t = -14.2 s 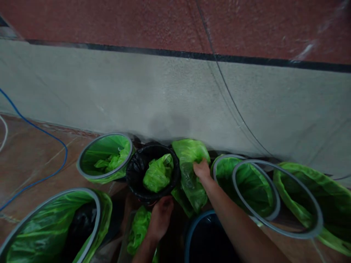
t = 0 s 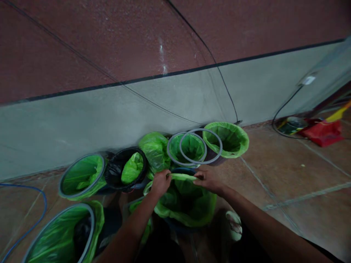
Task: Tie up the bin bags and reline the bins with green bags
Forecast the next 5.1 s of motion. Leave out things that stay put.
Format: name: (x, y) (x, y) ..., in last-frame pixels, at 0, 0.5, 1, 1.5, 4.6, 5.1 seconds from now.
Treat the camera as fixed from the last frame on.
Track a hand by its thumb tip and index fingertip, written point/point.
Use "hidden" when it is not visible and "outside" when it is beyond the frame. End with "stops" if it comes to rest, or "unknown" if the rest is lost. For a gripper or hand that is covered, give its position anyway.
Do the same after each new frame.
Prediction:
green bin bag: (184, 199) (183, 198) (185, 199) (184, 200) (184, 192) (183, 191)
left hand: (171, 176)/(172, 178) (170, 180)/(170, 180) (169, 184)/(171, 184) (178, 178)/(186, 170) unknown
right hand: (194, 182)/(193, 181) (196, 183)/(194, 173) unknown

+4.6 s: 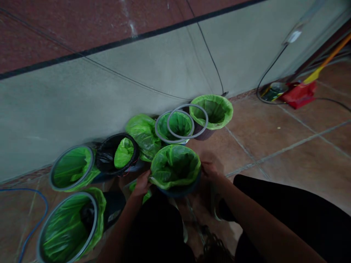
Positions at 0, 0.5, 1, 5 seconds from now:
right hand: (199, 164)/(198, 166) (199, 165)/(198, 169) (206, 163)/(204, 163) (205, 177)/(204, 180)

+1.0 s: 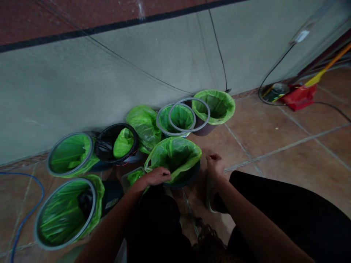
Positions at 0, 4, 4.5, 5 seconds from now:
right hand: (205, 155)/(203, 156) (204, 169)/(202, 172) (201, 162)/(199, 165) (200, 162)/(196, 167)

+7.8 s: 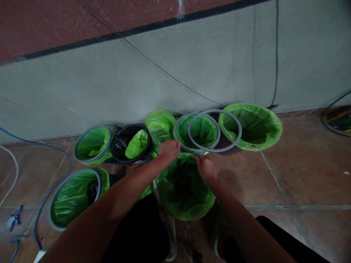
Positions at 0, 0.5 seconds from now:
left hand: (181, 145)/(178, 149) (179, 159)/(177, 155)

